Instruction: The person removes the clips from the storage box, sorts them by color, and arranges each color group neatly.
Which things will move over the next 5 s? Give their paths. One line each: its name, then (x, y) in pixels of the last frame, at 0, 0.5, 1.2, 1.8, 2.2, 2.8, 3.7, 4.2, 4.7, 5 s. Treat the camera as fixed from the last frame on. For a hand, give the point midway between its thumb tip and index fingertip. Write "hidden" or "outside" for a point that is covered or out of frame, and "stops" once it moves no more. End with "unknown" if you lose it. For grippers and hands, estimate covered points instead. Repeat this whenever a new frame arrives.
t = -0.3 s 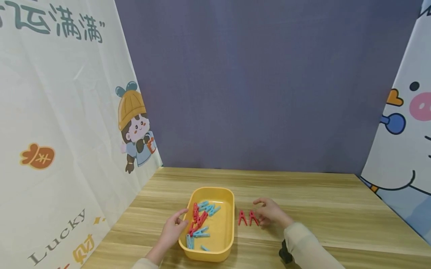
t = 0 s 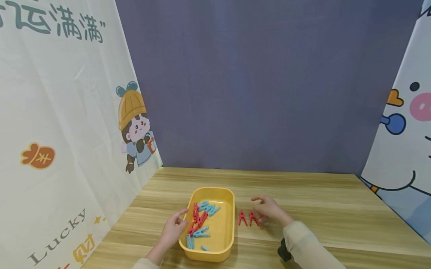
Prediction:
right hand: (254, 205) (247, 200) (238, 197) (229, 198) (223, 200) (215, 205) (206, 215) (201, 220) (196, 229) (194, 235)

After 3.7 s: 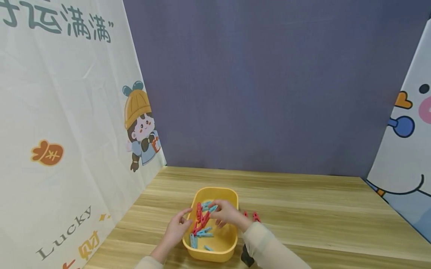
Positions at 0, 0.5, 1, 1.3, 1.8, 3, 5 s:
red clothespin: (197, 228) (197, 228) (197, 228) (197, 228) (196, 229) (195, 240) (202, 223)
right hand: (210, 214) (205, 220) (200, 229) (197, 234) (198, 237) (199, 250) (202, 231)

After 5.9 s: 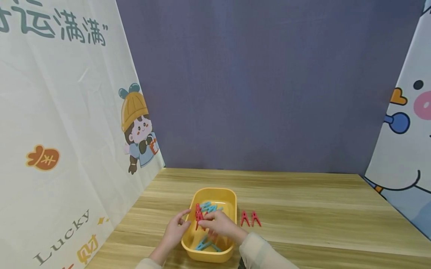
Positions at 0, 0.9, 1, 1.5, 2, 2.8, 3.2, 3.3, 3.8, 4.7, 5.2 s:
red clothespin: (200, 220) (204, 221) (204, 221) (212, 216) (218, 212) (230, 206) (236, 203) (236, 203) (242, 201) (252, 201) (255, 202)
right hand: (200, 227) (204, 218) (204, 218) (211, 214) (218, 210) (230, 203) (236, 201) (237, 201) (243, 200) (254, 199) (256, 201)

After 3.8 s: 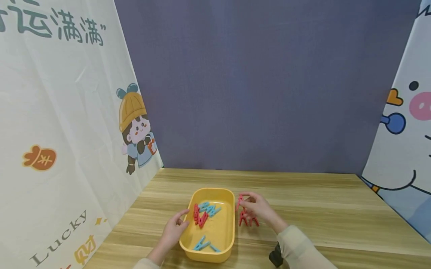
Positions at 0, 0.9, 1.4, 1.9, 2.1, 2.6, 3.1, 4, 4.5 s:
red clothespin: (240, 201) (250, 201) (253, 202) (256, 203) (256, 204) (259, 206) (260, 208) (263, 213) (265, 217)
right hand: (241, 200) (252, 199) (254, 201) (257, 201) (258, 202) (260, 203) (262, 206) (264, 212) (266, 216)

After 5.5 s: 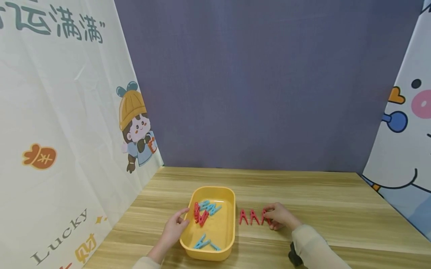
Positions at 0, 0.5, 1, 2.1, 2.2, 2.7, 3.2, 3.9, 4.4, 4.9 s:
right hand: (267, 215) (269, 211) (265, 204) (253, 195) (250, 195) (233, 197) (218, 202) (212, 208) (207, 212) (204, 215)

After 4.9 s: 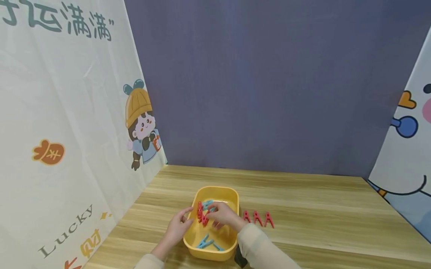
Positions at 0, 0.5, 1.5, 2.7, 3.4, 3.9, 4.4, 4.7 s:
red clothespin: (206, 217) (207, 215) (207, 218) (209, 211) (212, 209) (222, 205) (239, 203) (244, 203)
right hand: (208, 215) (205, 220) (207, 227) (208, 213) (211, 213) (221, 204) (240, 203) (245, 203)

